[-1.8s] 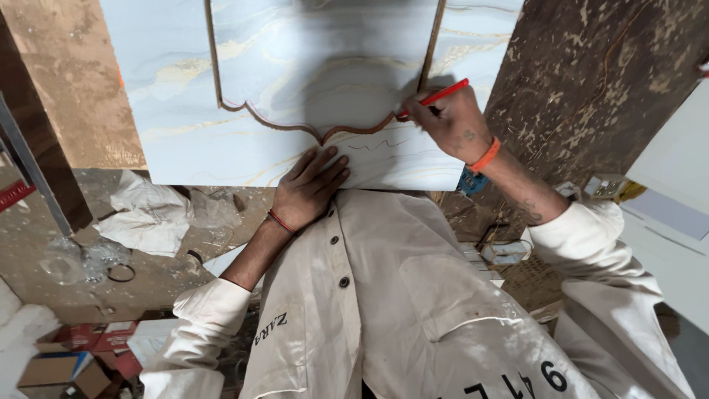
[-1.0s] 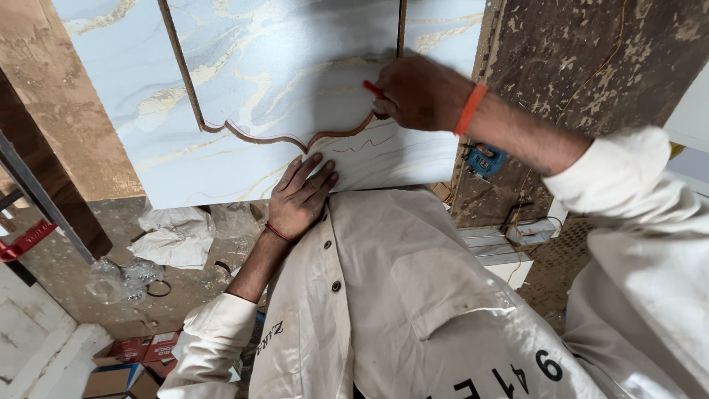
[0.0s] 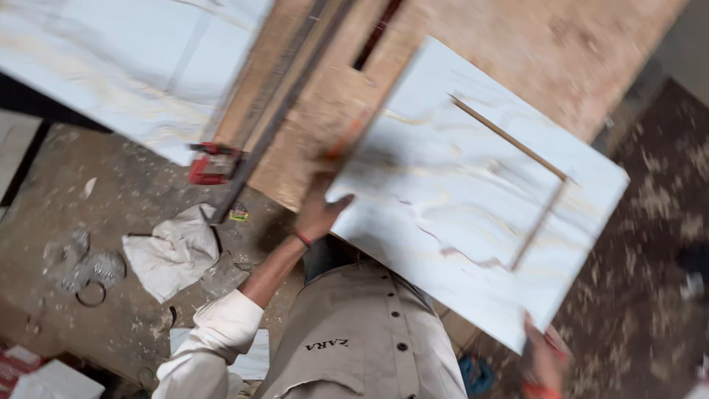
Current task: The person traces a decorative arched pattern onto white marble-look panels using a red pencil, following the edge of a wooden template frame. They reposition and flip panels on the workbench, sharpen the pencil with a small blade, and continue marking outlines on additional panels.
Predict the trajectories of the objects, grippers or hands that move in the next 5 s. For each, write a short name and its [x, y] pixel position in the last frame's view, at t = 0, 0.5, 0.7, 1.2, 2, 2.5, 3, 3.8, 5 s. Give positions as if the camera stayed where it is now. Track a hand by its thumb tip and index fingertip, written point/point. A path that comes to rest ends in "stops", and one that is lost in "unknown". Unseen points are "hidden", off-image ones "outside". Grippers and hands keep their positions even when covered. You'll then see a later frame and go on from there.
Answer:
red pencil: [556, 344] [448, 191] [390, 109] [254, 120] [425, 258] [517, 342] [489, 342] [490, 352] [446, 237]
marble-look template frame with arched cutout: [449, 272] [335, 194] [167, 82] [65, 63] [187, 165] [416, 265] [407, 254] [404, 260] [407, 271]
white marble-look panel with slits: [482, 194] [381, 93] outside [132, 8] [202, 42] stops
left hand: [353, 193]/[336, 170] [148, 113]/[162, 79] outside outside [56, 85]/[32, 55] [341, 194]/[336, 177] [299, 212]/[308, 188] [295, 222]/[304, 202] [412, 297]/[427, 286]
right hand: [525, 314]/[532, 308] [489, 215]/[491, 209] [347, 129]/[356, 102] [207, 117]/[249, 127] [401, 223]/[414, 206] [514, 314]/[520, 318] [479, 328]/[493, 317] [480, 334]/[491, 327] [427, 246]/[428, 252]

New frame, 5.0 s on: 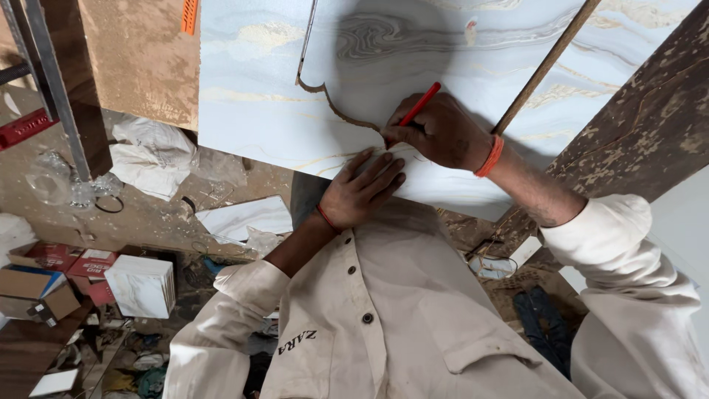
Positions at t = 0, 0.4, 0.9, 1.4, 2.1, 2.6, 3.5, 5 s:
red pencil: [417, 109] [444, 96] [466, 110] [474, 93] [550, 110] [497, 96] [563, 236] [486, 200]
marble-look template frame with arched cutout: [371, 161] [380, 159] [378, 154] [383, 151] [382, 149] [379, 145] outside [371, 135]
left hand: [385, 189]/[401, 173] [389, 189]/[403, 172] [386, 177]/[401, 167] [386, 178]/[401, 165] [392, 179]/[402, 163] [388, 178]/[401, 160] [611, 298]/outside [207, 113]/[204, 90]
right hand: [388, 132]/[392, 137] [415, 127]/[416, 125] [441, 134]/[437, 129] [474, 122]/[465, 117] [510, 107]/[497, 108] [489, 111]/[489, 116] [572, 223]/[572, 181] [480, 193]/[494, 184]

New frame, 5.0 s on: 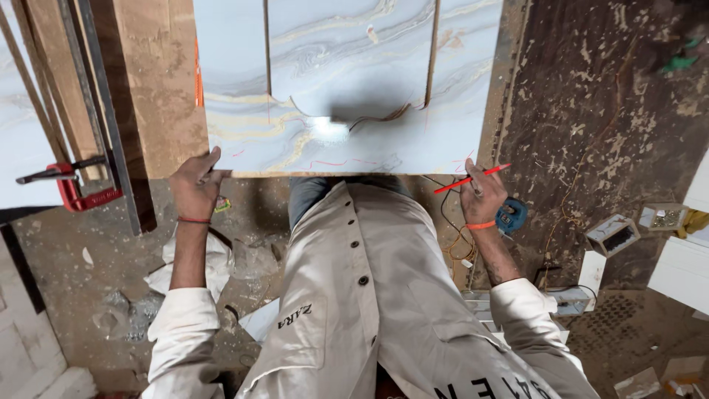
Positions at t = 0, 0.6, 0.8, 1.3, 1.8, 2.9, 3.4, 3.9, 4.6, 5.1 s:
red pencil: [472, 178] [480, 182] [484, 183] [486, 187] [364, 75] [302, 83] [282, 87] [348, 106] [346, 107] [380, 108]
marble-look template frame with arched cutout: [349, 150] [361, 155] [367, 159] [382, 168] [370, 173] [378, 179] [385, 179] [383, 180] [378, 176] [371, 176]
left hand: [223, 169]/[217, 150] [228, 175]/[222, 159] [230, 176]/[226, 163] [232, 183]/[232, 166] [324, 181]/[321, 149] [318, 182]/[325, 158] [321, 179]/[327, 157] [319, 180]/[327, 156] stops
right hand: [465, 176]/[470, 160] [469, 172]/[474, 166] [475, 172]/[479, 167] [477, 179]/[484, 168] [348, 93]/[341, 93] [285, 100]/[298, 109] [288, 101]/[295, 105] [325, 116]/[323, 118] [321, 116]/[318, 116] [360, 127]/[359, 126]

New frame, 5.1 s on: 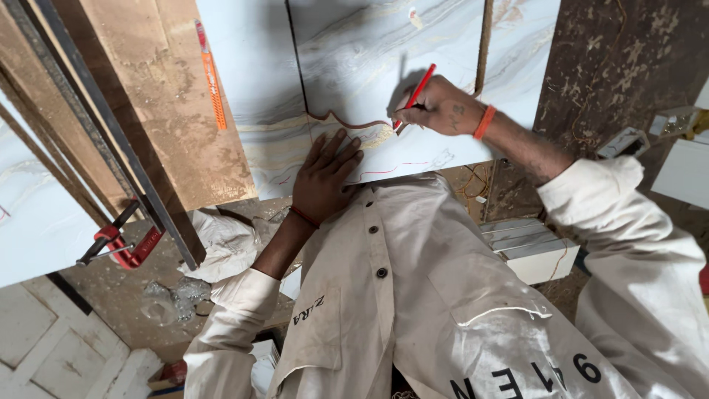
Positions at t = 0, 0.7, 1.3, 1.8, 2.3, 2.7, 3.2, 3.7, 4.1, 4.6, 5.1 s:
red pencil: [417, 94] [561, 120] [580, 57] outside [442, 52] [288, 116] [104, 148] [385, 136] outside outside [552, 116]
marble-look template frame with arched cutout: [399, 153] [388, 146] outside outside outside outside outside outside outside outside [384, 108]
white marble-look panel with slits: [388, 50] [388, 50] [388, 50] [384, 15] [391, 42] outside outside outside stops
left hand: [355, 182]/[359, 156] [268, 141]/[230, 121] outside [235, 32]/[196, 35] [260, 101]/[218, 90] outside outside [138, 58]/outside outside outside [274, 166]/[269, 159]
right hand: [396, 119]/[394, 116] [577, 91]/[558, 84] outside outside [549, 62]/[553, 41] [239, 133]/[214, 83] [80, 156]/[102, 153] [361, 114]/[358, 108] outside outside [527, 109]/[539, 83]

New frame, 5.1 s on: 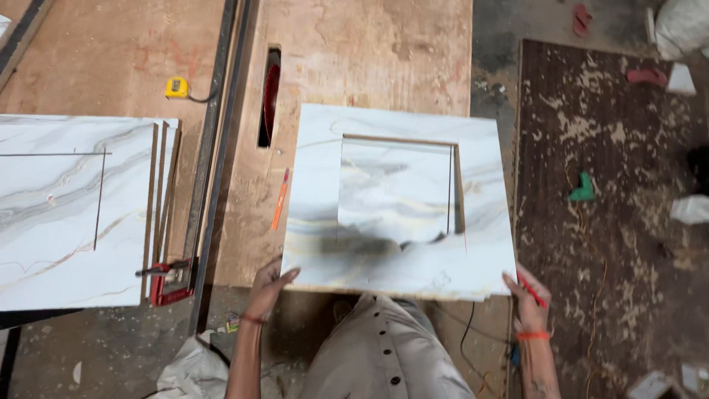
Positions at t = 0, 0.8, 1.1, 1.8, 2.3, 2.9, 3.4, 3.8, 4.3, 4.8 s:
red pencil: [530, 289] [506, 295] [505, 300] [511, 305] [365, 208] [358, 219] [356, 219] [333, 216] [374, 214] [376, 225]
marble-look template frame with arched cutout: [397, 266] [393, 251] [392, 256] [390, 279] [399, 287] [403, 297] [404, 299] [405, 298] [404, 295] [398, 296]
left hand: [301, 272]/[298, 270] [296, 270]/[285, 265] [292, 275]/[282, 271] [283, 285]/[275, 273] [377, 301]/[380, 267] stops
right hand: [508, 279]/[515, 262] [472, 283]/[494, 269] [484, 290]/[495, 277] [492, 299]/[505, 285] [355, 214]/[361, 221] [345, 227]/[348, 227] [346, 228]/[348, 232] [335, 227]/[351, 228] [364, 224]/[367, 226] [362, 229]/[359, 226]

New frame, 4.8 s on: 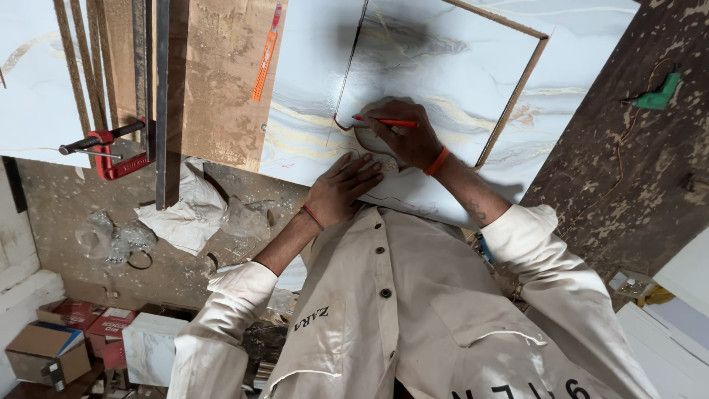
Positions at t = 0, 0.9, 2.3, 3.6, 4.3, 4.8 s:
red pencil: [388, 122] [403, 133] [552, 268] [469, 222] [573, 208] [408, 168]
marble-look template frame with arched cutout: [393, 188] [396, 189] [389, 173] outside [407, 174] [386, 183]
left hand: [366, 203]/[382, 174] [364, 203]/[380, 175] [407, 205]/[431, 161] outside [373, 183]/[381, 170] [271, 123]/[269, 136]
right hand: [369, 123]/[365, 117] [389, 144]/[390, 144] [562, 230]/[551, 220] [474, 195]/[482, 181] [552, 180]/[553, 178] [407, 149]/[416, 117]

